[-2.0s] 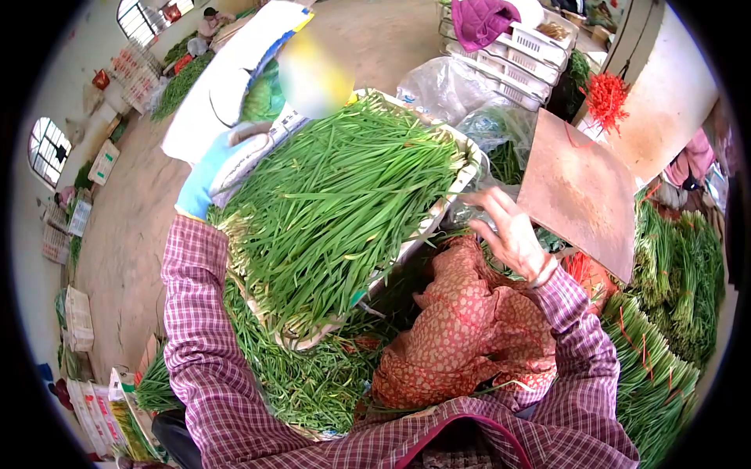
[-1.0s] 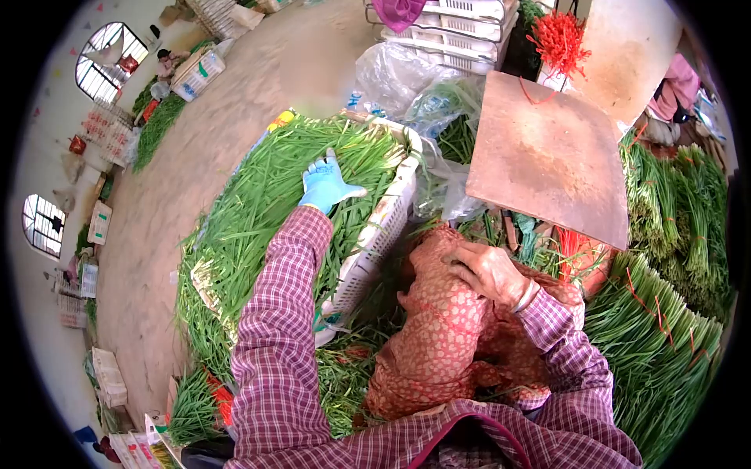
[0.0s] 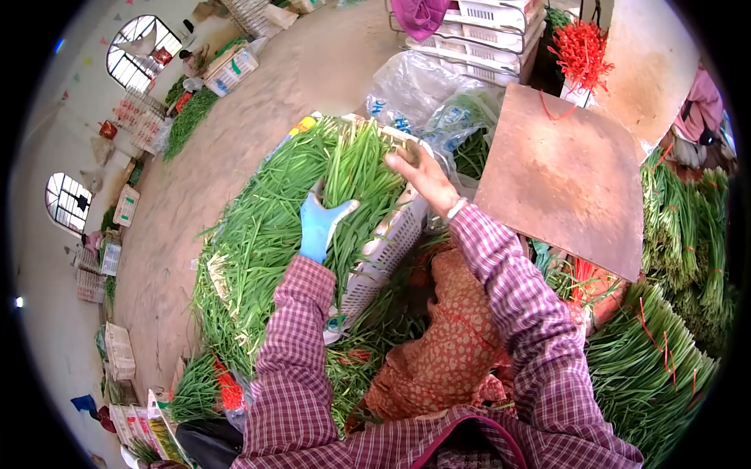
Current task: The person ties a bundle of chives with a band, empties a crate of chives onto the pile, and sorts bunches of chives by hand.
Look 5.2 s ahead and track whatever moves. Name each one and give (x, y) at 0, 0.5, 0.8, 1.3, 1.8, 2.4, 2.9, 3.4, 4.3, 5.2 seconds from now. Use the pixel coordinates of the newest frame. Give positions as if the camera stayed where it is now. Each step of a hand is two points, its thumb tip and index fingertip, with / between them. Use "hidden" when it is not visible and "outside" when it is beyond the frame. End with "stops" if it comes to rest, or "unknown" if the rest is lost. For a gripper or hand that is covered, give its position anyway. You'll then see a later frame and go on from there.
bunch of green chives: (356, 193) (352, 199) (332, 197) (318, 201) (213, 236) (145, 326) (235, 330) (238, 352) (262, 352) (275, 351)
left hand: (356, 205)/(327, 184) (369, 223)/(325, 186) (351, 191)/(286, 149) (320, 175)/(308, 161) (154, 221)/(165, 203) (91, 305)/(97, 274) (220, 366)/(234, 319) (259, 377)/(264, 363) (274, 412)/(270, 378) (279, 401)/(271, 374)
right hand: (383, 167)/(406, 142) (343, 155)/(357, 138) (319, 157)/(335, 140) (312, 161)/(329, 124) (350, 205)/(353, 181) (189, 376)/(173, 273) (279, 372)/(272, 321) (302, 439)/(298, 408) (360, 244)/(355, 231) (308, 275)/(309, 270)

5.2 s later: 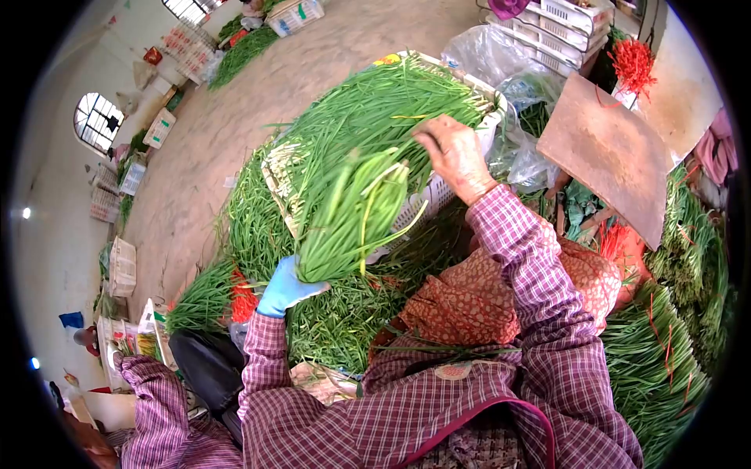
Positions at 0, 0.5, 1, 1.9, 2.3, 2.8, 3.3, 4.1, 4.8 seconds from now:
bunch of green chives: (340, 229) (335, 216) (312, 225) (305, 224) (308, 217) (309, 220) (318, 220) (297, 211) (283, 218)
left hand: (327, 287)/(326, 255) (327, 272)/(315, 237) (292, 263)/(287, 219) (263, 268)/(275, 215) (266, 261)/(274, 209) (268, 255)/(280, 208) (281, 247)/(299, 201) (274, 252)/(265, 216) (299, 280)/(299, 253)
right hand: (419, 137)/(420, 135) (364, 193)/(399, 157) (454, 135)/(457, 133) (457, 158)/(464, 156) (385, 189)/(393, 188) (405, 177)/(422, 166) (389, 183)/(402, 177) (396, 181)/(417, 146) (469, 199)/(475, 189)

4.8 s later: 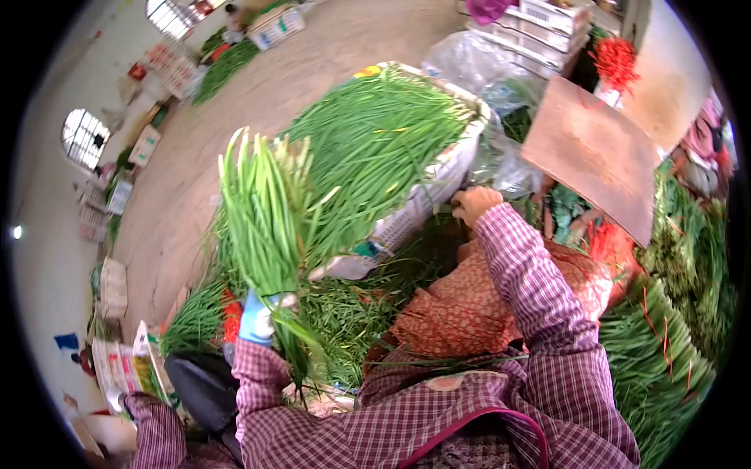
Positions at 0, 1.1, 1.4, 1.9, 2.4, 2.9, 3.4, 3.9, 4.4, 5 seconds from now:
bunch of green chives: (268, 240) (307, 259) (308, 262) (314, 268) (317, 268) (302, 279) (311, 276) (308, 285) (315, 283) (289, 288)
left hand: (287, 302)/(285, 275) (325, 314)/(333, 294) (328, 315)/(339, 294) (326, 319)/(343, 295) (320, 319)/(338, 300) (308, 329)/(322, 316) (322, 332)/(333, 312) (319, 335)/(327, 318) (325, 332)/(333, 314) (295, 344)/(310, 337)
right hand: (453, 211)/(460, 200) (327, 231)/(343, 204) (331, 244)/(334, 218) (340, 253)/(339, 242) (360, 212)/(354, 214) (393, 223)/(409, 204) (343, 241)/(340, 229) (356, 216)/(368, 199) (345, 222)/(345, 214) (383, 218)/(386, 201)

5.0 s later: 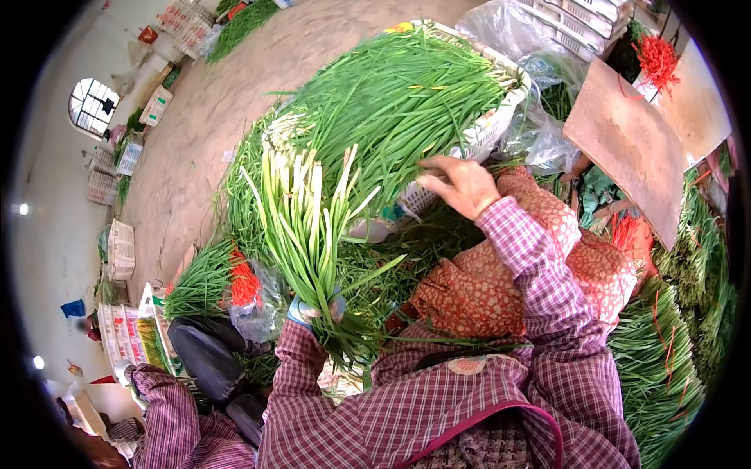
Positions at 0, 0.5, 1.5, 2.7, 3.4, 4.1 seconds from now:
bunch of green chives: (307, 252) (339, 249) (346, 256) (318, 248) (355, 238) (343, 244)
left hand: (311, 314)/(327, 306) (336, 310)/(350, 301) (343, 316)/(354, 309) (313, 300)/(331, 311) (352, 299)/(362, 294) (342, 300)/(351, 286)
right hand: (421, 181)/(424, 162) (423, 134)/(421, 139) (450, 91)/(456, 80) (403, 171)/(391, 170) (492, 102)/(480, 97) (463, 158)/(464, 140)

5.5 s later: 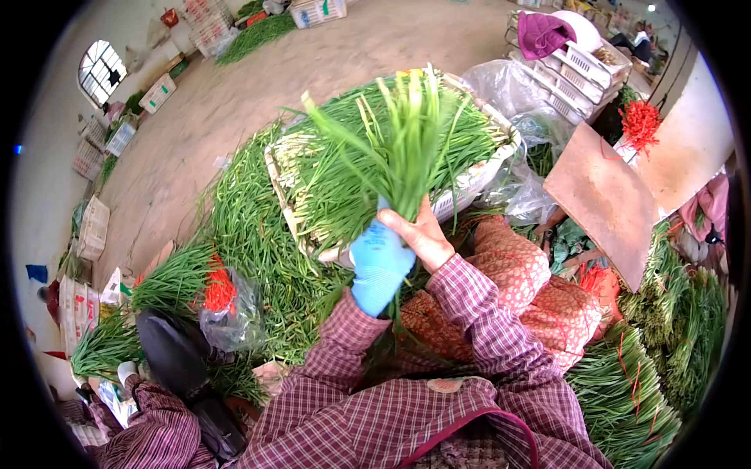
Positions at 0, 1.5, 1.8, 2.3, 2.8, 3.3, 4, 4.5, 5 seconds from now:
bunch of green chives: (402, 188) (433, 246) (433, 252) (454, 251) (450, 250) (460, 252) (387, 278) (398, 280) (406, 279)
left hand: (413, 241)/(388, 212) (377, 194)/(358, 185) (355, 182)/(340, 188) (279, 225)/(273, 216) (350, 240)/(365, 239) (248, 263)/(248, 272) (308, 246)/(359, 193) (334, 238)/(361, 204) (370, 232)/(375, 214)
right hand: (381, 217)/(410, 184) (429, 263)/(414, 245) (432, 276)/(416, 263) (468, 271)/(449, 278) (462, 267)/(439, 272) (469, 265)/(444, 268) (399, 316)/(392, 267) (382, 215)/(377, 201) (348, 225)/(366, 172)

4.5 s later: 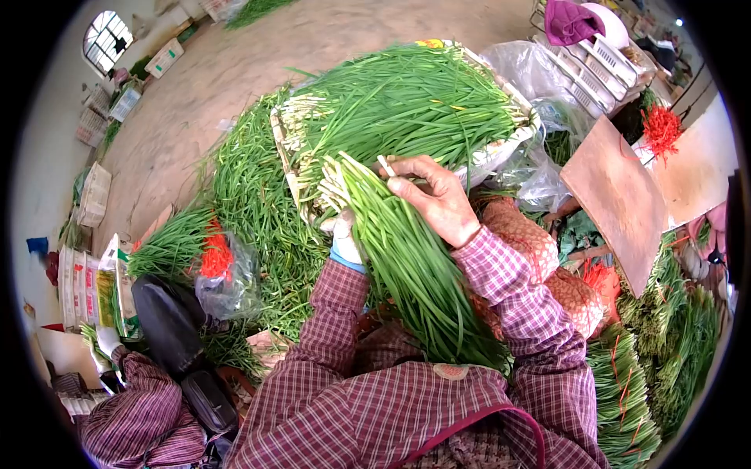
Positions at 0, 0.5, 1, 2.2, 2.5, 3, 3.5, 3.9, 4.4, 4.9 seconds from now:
bunch of green chives: (405, 258) (414, 257) (417, 257) (295, 226) (330, 219) (358, 215) (356, 222) (353, 219) (309, 219) (391, 235)
smaller bunch of green chives: hidden hidden hidden (526, 195) (454, 193) (446, 227) (467, 208) (450, 210) (469, 190) (438, 220)
left hand: (339, 207)/(371, 172) (379, 203)/(385, 184) (375, 203)/(384, 180) (196, 146)/(214, 145) (268, 88)/(308, 91) (352, 115)/(358, 109) (362, 146)/(366, 127) (377, 134)/(378, 126) (296, 118)/(316, 100) (382, 136)/(396, 110)
right hand: (394, 186)/(389, 171) (356, 194)/(379, 137) (392, 164)/(394, 147) (611, 94)/(614, 93) (421, 90)/(430, 78) (386, 168)/(398, 151) (441, 123)/(448, 117) (410, 138)/(424, 126) (429, 94)/(435, 72) (381, 97)/(399, 59)

